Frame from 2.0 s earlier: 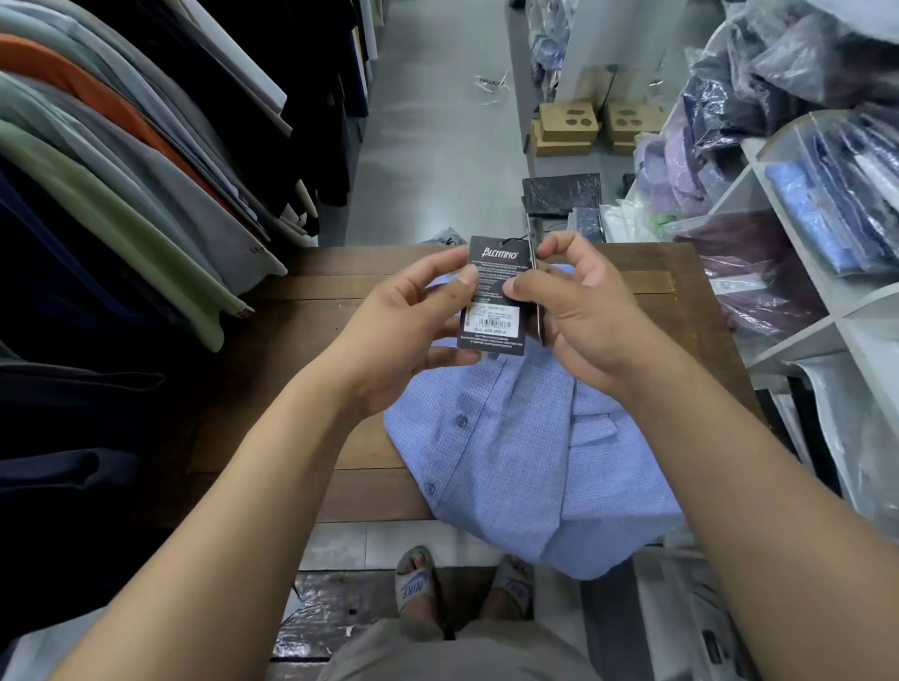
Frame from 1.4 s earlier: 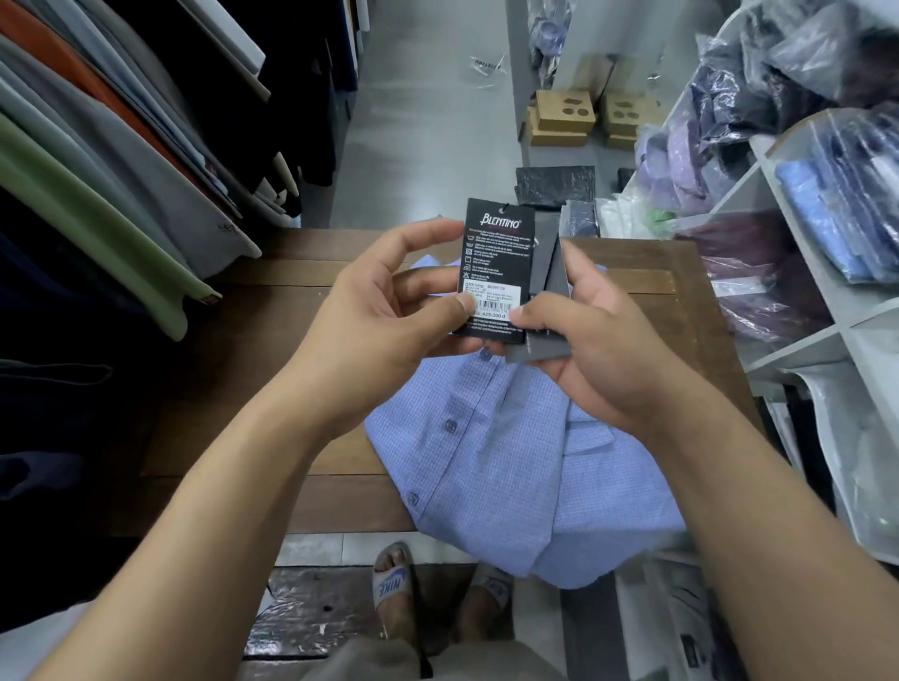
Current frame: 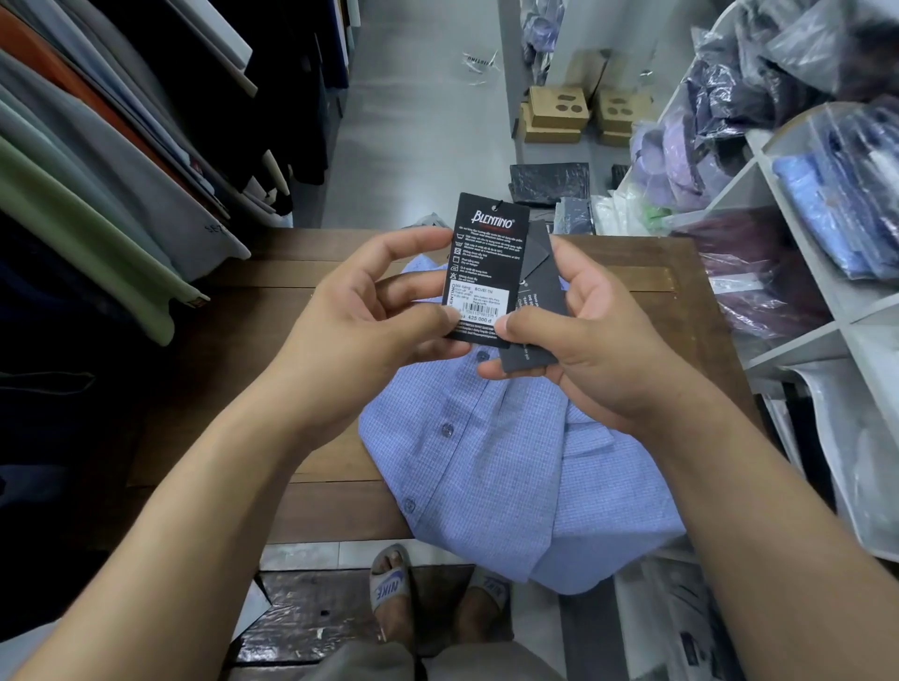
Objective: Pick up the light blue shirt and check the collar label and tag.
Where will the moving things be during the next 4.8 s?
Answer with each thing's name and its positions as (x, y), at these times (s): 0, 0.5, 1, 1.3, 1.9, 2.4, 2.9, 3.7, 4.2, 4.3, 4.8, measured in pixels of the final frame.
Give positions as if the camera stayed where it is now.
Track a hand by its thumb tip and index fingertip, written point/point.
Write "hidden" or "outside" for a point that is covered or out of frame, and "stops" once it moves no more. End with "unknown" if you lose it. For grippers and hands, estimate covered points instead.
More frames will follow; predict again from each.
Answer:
light blue short-sleeved shirt: (517, 452) (517, 452) (517, 452) (517, 452) (517, 452) (525, 421) (509, 429) (512, 439) (511, 435) (512, 433) (520, 434)
black and grey hang tags: (499, 278) (510, 275) (514, 282) (493, 306) (421, 381) (416, 382) (396, 385) (397, 403) (416, 382) (416, 386) (419, 406)
left hand: (447, 315)/(454, 245) (460, 316)/(468, 244) (463, 309)/(471, 252) (462, 297)/(460, 262) (472, 284)/(476, 289) (445, 308)/(459, 294) (450, 286)/(457, 274) (436, 304)/(438, 323) (433, 315)/(428, 303) (481, 342)/(457, 280) (451, 301)/(476, 306)
right hand: (493, 327)/(488, 251) (506, 323)/(497, 247) (509, 332)/(501, 257) (495, 356)/(483, 276) (421, 388)/(415, 319) (599, 302)/(606, 294) (483, 295)/(476, 293) (474, 299)/(479, 314) (484, 296)/(478, 302) (479, 297)/(467, 297) (576, 261)/(562, 267)

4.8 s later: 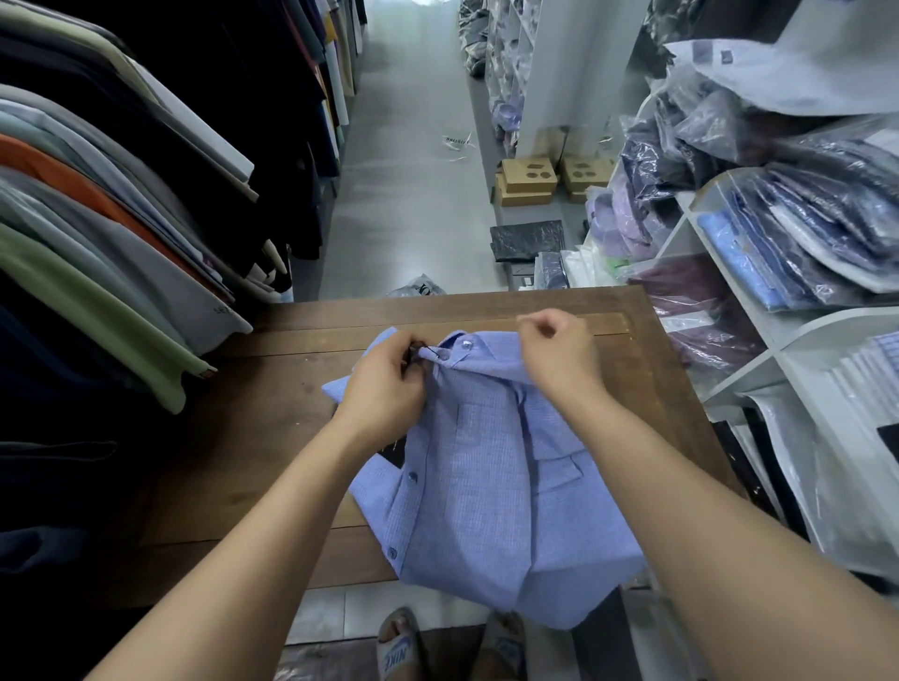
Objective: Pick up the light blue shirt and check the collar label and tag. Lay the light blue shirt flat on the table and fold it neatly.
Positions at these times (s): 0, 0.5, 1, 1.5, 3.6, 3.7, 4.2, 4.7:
light blue short-sleeved shirt: (492, 470) (495, 452) (501, 451) (498, 479) (630, 626) (582, 607) (436, 504) (387, 526)
left hand: (419, 357)/(438, 360) (413, 286)/(432, 274) (406, 323)/(367, 298) (527, 292)/(460, 288) (546, 450)/(528, 470) (516, 431)/(492, 446) (331, 394)/(326, 341) (266, 378)/(268, 347)
right hand: (522, 317)/(512, 322) (505, 298)/(498, 343) (517, 297)/(515, 294) (535, 203)/(468, 235) (858, 559)/outside (781, 460)/(698, 548) (560, 422)/(572, 438) (434, 452)/(441, 463)

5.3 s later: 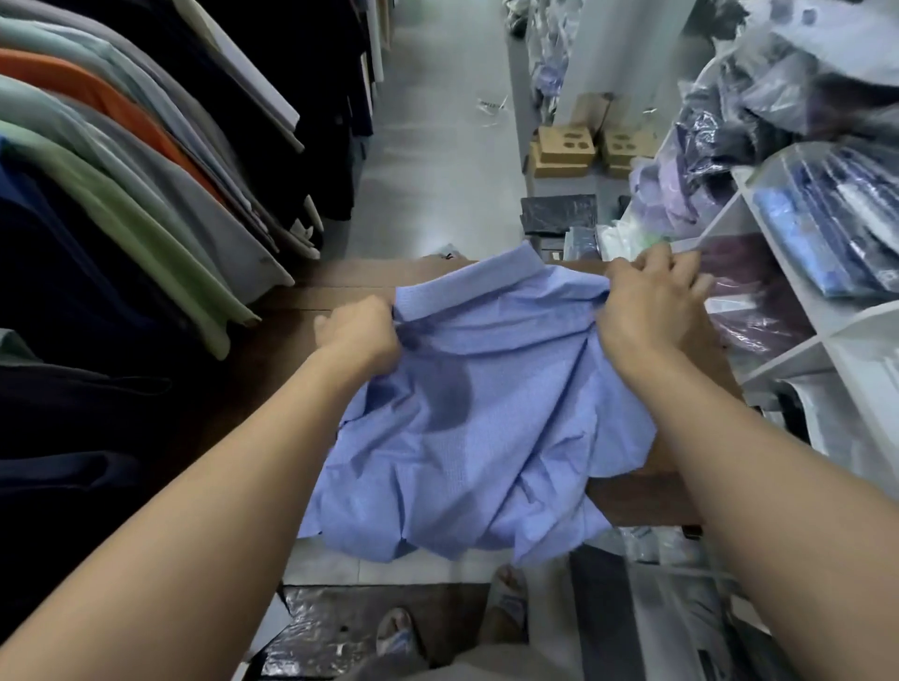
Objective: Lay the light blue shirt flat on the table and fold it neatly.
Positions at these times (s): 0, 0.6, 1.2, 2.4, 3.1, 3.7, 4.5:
light blue short-sleeved shirt: (478, 414) (478, 401) (478, 397) (458, 427) (461, 444) (455, 441) (451, 427)
left hand: (380, 344)/(390, 328) (381, 293)/(384, 297) (440, 392)/(393, 372) (315, 509)/(281, 505) (262, 511)/(265, 530) (307, 497)/(254, 486) (332, 429)/(316, 410)
right hand: (628, 287)/(620, 278) (582, 386)/(624, 355) (541, 489)/(566, 381) (621, 493)/(654, 493) (656, 508)/(679, 488) (584, 490)/(593, 473) (460, 444)/(471, 408)

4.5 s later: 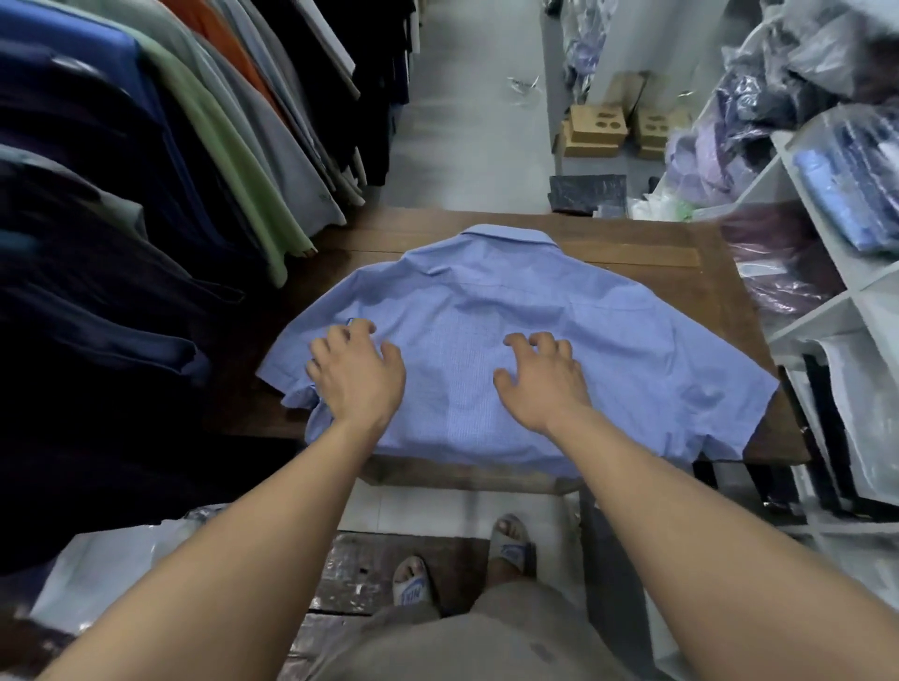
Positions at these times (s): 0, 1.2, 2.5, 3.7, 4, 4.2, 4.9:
light blue short-sleeved shirt: (492, 351) (446, 306) (497, 299) (559, 316) stops
left hand: (384, 345)/(368, 330) (377, 270)/(360, 245) (442, 236)/(436, 227) (531, 308)/(515, 276) (543, 306)/(521, 272) (550, 315)/(525, 281) (660, 358)/(642, 297)
right hand: (500, 366)/(509, 338) (435, 249)/(439, 223) (535, 238)/(549, 216) (572, 311)/(575, 282) (570, 318)/(578, 283) (584, 313)/(589, 286) (684, 354)/(710, 330)

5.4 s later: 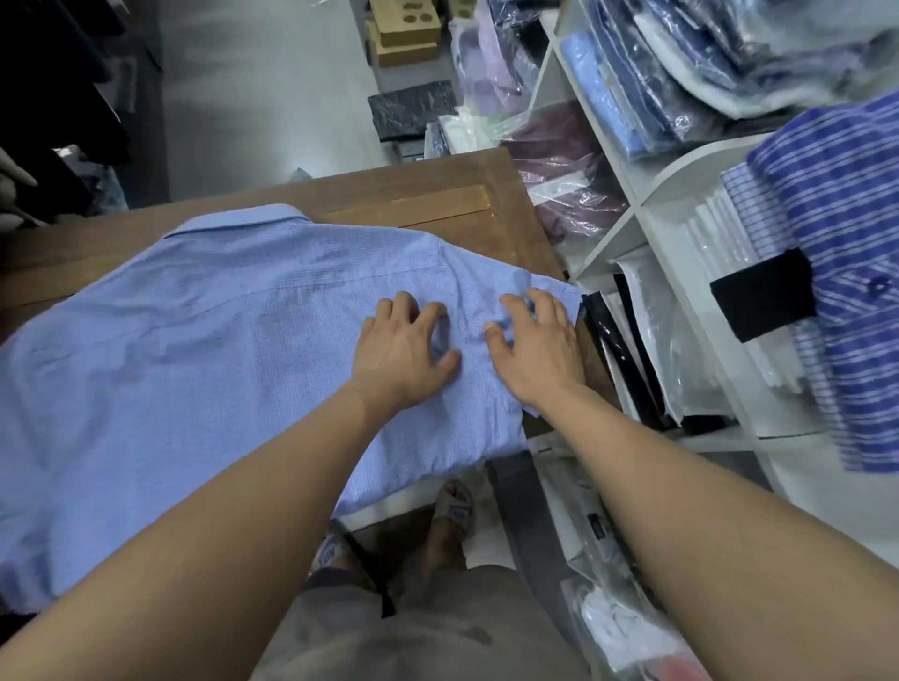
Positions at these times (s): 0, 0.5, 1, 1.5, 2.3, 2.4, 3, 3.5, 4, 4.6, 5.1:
light blue short-sleeved shirt: (260, 386) (267, 409) (269, 405) (269, 396) (279, 378) (279, 378) (279, 378) (279, 378) (279, 378) (278, 389) (261, 390)
left hand: (458, 348)/(438, 311) (472, 384)/(466, 354) (487, 446)/(481, 375) (470, 450)/(468, 370) (328, 436)/(305, 377) (281, 426)/(256, 378) (206, 486)/(148, 432) (205, 478)/(144, 429) (193, 469)/(136, 422) (9, 486)/outside outside
right hand: (491, 325)/(504, 301) (542, 404)/(556, 424) (524, 429)/(525, 434) (510, 483)/(508, 463) (449, 535)/(476, 517) (390, 554)/(413, 532) (299, 450)/(334, 385) (300, 447)/(359, 368) (297, 444)/(343, 372) (231, 406)/(249, 348) (57, 329)/(93, 329)

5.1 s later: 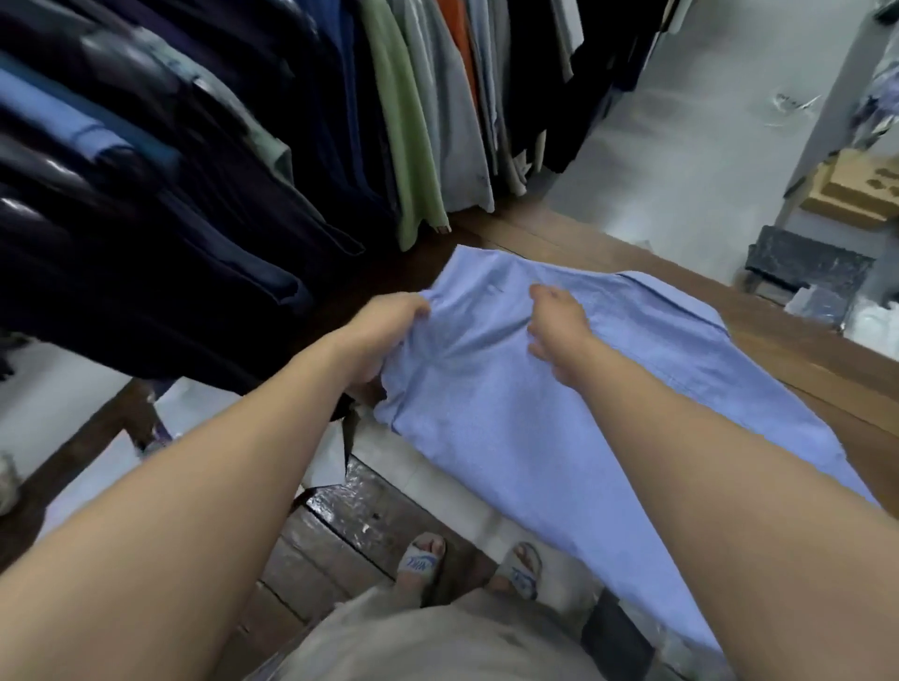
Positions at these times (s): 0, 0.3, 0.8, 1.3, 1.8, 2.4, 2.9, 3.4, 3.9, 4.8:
light blue short-sleeved shirt: (583, 414) (606, 413) (624, 427) (619, 430) (618, 439) (622, 453) (639, 457) (639, 455) (623, 441) (623, 448)
left hand: (432, 310)/(435, 320) (504, 364)/(492, 350) (530, 382)/(529, 387) (379, 399)/(374, 427) (396, 425)/(419, 434) (387, 479)/(382, 466) (439, 524)/(450, 521) (465, 398)/(461, 387) (465, 368)/(466, 386) (547, 404)/(500, 362)
right hand: (532, 285)/(532, 292) (535, 255)/(518, 287) (574, 323)/(569, 306) (550, 368)/(553, 301) (555, 354)/(556, 357) (560, 349)/(553, 319) (602, 350)/(587, 334) (560, 329)/(577, 292) (573, 281)/(587, 303) (533, 373)/(529, 321)

